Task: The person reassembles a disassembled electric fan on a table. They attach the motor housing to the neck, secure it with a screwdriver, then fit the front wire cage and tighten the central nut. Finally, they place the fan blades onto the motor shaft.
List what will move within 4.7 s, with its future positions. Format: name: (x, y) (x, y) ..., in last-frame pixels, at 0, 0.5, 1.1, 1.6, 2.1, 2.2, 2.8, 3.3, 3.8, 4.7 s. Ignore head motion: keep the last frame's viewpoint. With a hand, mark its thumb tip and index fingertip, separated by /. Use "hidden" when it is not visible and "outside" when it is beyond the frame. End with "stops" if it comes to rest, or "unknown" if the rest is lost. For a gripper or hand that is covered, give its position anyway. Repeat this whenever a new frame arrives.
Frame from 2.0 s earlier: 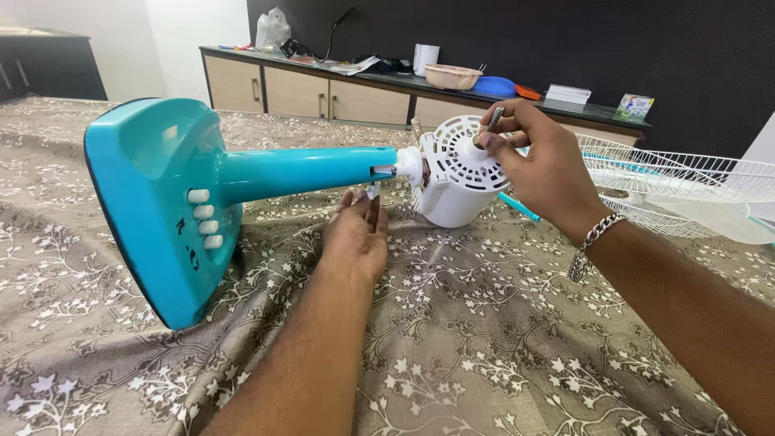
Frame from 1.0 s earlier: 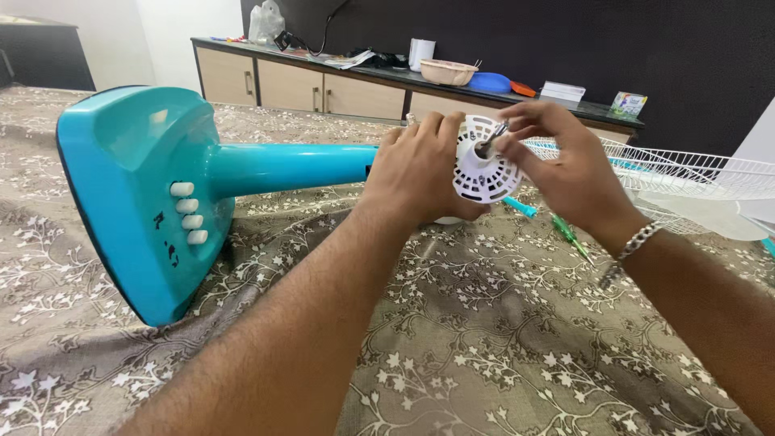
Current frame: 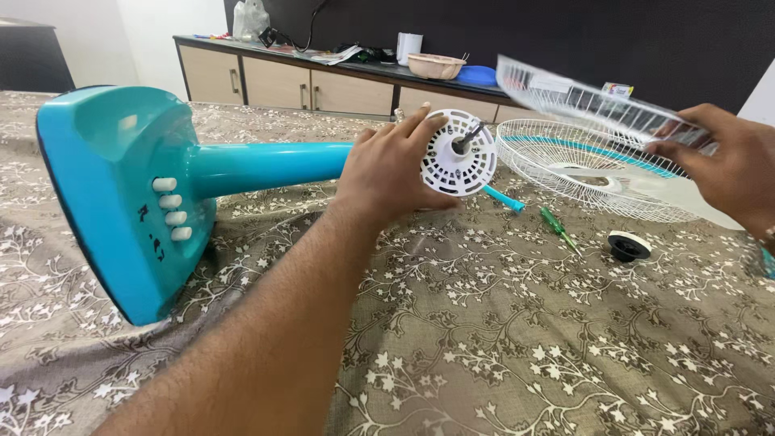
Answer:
teal table fan body with white motor housing: (245, 167) (248, 165) (245, 164) (248, 161) (240, 159) (238, 158) (243, 163) (233, 165) (279, 158) (232, 170)
white wire fan guard with ring hub: (612, 115) (482, 101) (466, 124) (468, 123) (449, 124) (447, 123) (448, 137) (454, 147) (451, 142) (445, 144)
left hand: (459, 215)/(442, 115) (446, 166)/(424, 115) (367, 111)/(395, 119) (449, 160)/(426, 75) (436, 148)/(400, 80) (433, 153)/(396, 86) (411, 189)/(385, 134) (308, 116)/(295, 100) (281, 70)/(279, 86) (330, 143)/(300, 75)
right hand: (652, 145)/(662, 139) (639, 270)/(649, 269) (600, 299)/(605, 290) (584, 322)/(549, 290) (611, 283)/(572, 271) (611, 280)/(575, 267) (494, 135)/(494, 78) (471, 125)/(464, 116) (466, 117)/(460, 107) (459, 116)/(462, 78)

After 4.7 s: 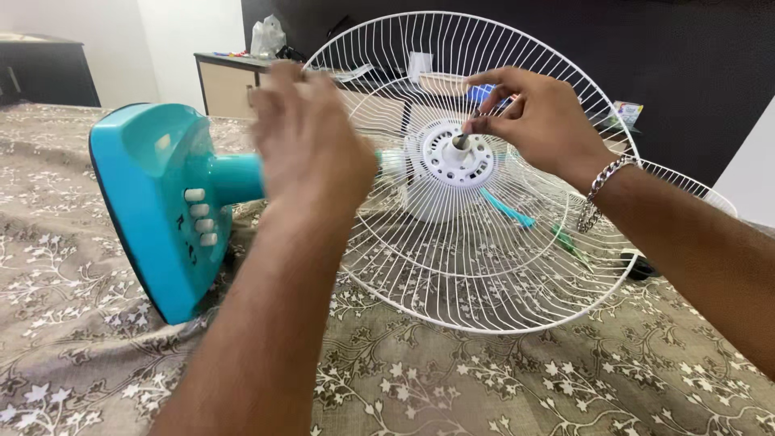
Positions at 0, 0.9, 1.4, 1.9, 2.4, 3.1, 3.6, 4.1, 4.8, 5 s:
white wire fan guard with ring hub: (458, 155) (466, 167) (472, 174) (469, 171) stops
white plastic lock nut: (640, 252) (640, 252) (640, 252) (640, 252) (635, 254) (686, 202) (566, 85) (475, 133) (476, 132) (484, 130)
left hand: (346, 152)/(319, 88) (486, 146)/(475, 139) (487, 148)/(481, 147) (481, 146)/(479, 143) (482, 147)/(479, 146) (482, 154)/(474, 117) (485, 153)/(462, 106) (489, 150)/(473, 120) (480, 150)/(473, 116) (479, 141)/(485, 104)
right hand: (470, 128)/(474, 92) (619, 149)/(635, 145) (617, 108)/(613, 108) (660, 175)/(649, 182) (654, 264)/(638, 255) (686, 201)/(688, 194) (582, 102)/(573, 80) (517, 156)/(512, 135) (619, 150)/(586, 176) (618, 136)/(585, 161)

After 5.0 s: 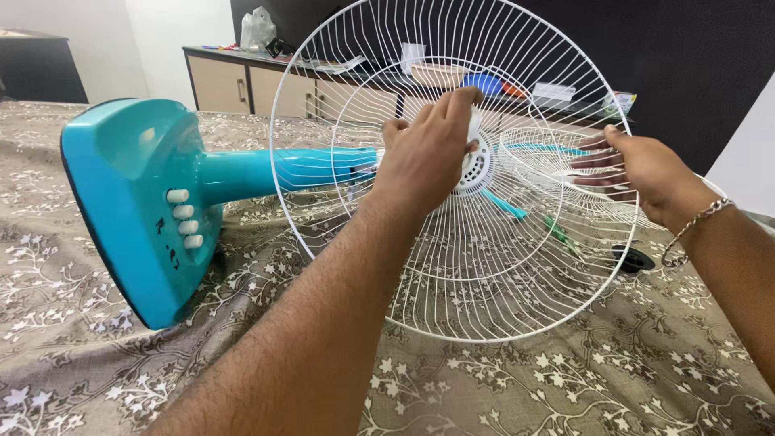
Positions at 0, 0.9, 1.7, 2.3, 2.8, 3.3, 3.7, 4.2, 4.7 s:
teal table fan body with white motor housing: (254, 173) (254, 173) (254, 173) (254, 173) (235, 171) (206, 165) (203, 163) (237, 166) (259, 172)
white wire fan guard with ring hub: (460, 162) (461, 166) (462, 167) (462, 163) (453, 157) (451, 151) (449, 149) (452, 146) (458, 154)
white plastic lock nut: (472, 125) (498, 140) (472, 166) (471, 166) (456, 146) (456, 146) (456, 146) (456, 146) (465, 146)
left hand: (471, 136)/(477, 98) (467, 142)/(511, 120) (464, 173)/(480, 147) (478, 162)/(479, 148) (467, 134)/(464, 125) (472, 125)/(461, 123) (470, 122)/(453, 122) (473, 119)/(465, 110) (473, 142)/(465, 126)
right hand: (611, 129)/(579, 155) (612, 124)/(583, 149) (619, 120)/(584, 148) (619, 123)/(583, 153) (597, 141)/(592, 116) (599, 145)/(591, 125) (612, 139)/(600, 120) (608, 143)/(597, 129) (611, 142)/(603, 134)

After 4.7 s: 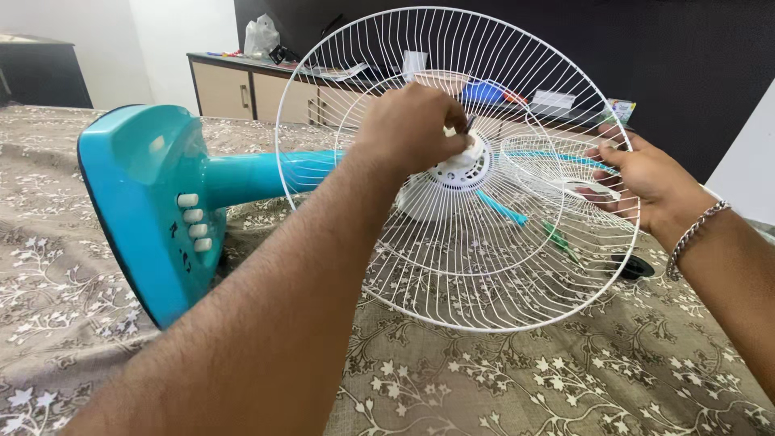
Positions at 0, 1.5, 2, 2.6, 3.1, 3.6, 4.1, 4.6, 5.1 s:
left hand: (470, 146)/(462, 131) (473, 153)/(461, 140) (471, 139)/(463, 127) (469, 139)/(466, 131) (461, 130)/(458, 129) (467, 132)/(459, 129) (464, 128)/(457, 127) stops
right hand: (606, 145)/(599, 137) (592, 150)/(599, 130) (610, 134)/(605, 129) (549, 144)/(562, 127) (462, 178)/(465, 137) (458, 172)/(464, 150) (450, 180)/(469, 146) (458, 171)/(468, 135) (458, 176)/(464, 135)

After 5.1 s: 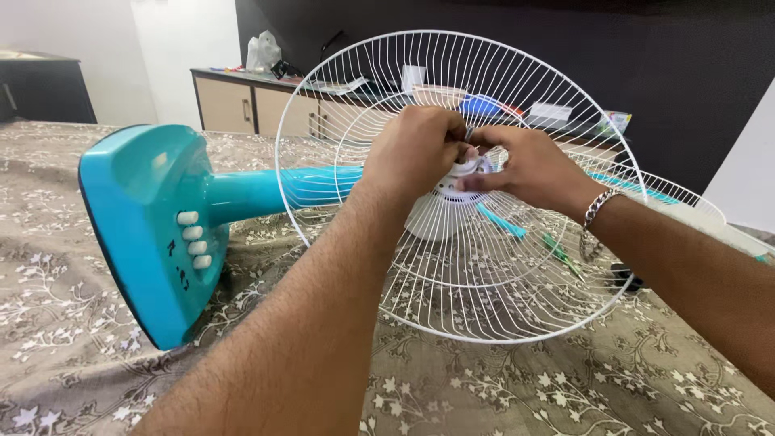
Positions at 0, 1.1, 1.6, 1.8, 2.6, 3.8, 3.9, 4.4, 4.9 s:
right hand: (460, 189)/(465, 148) (458, 189)/(468, 149) (461, 195)/(479, 126) (465, 176)/(491, 136) (454, 198)/(481, 132) (465, 183)/(492, 148) (468, 182)/(492, 144) (459, 196)/(479, 164) (460, 204)/(479, 141)

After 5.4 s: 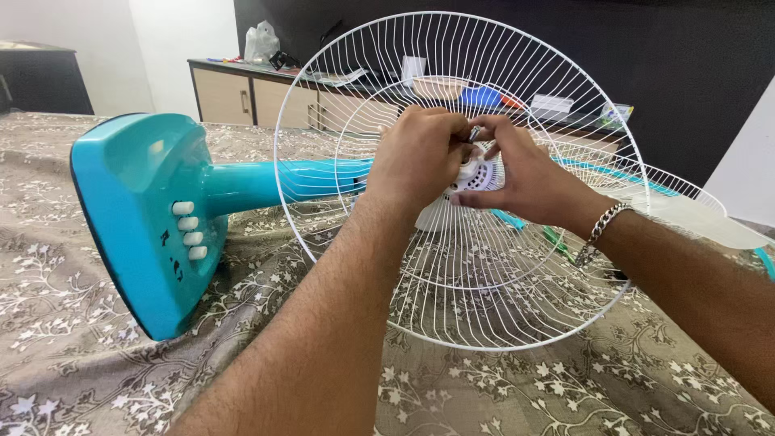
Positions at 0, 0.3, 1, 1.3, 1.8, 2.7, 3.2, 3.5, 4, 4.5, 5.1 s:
right hand: (453, 204)/(474, 132) (464, 189)/(477, 132) (463, 184)/(482, 159) (458, 190)/(488, 186) (470, 190)/(474, 143) (457, 184)/(490, 186) (475, 185)/(474, 140) (463, 188)/(469, 151) (456, 188)/(469, 149) (477, 184)/(489, 161) (462, 182)/(488, 173)

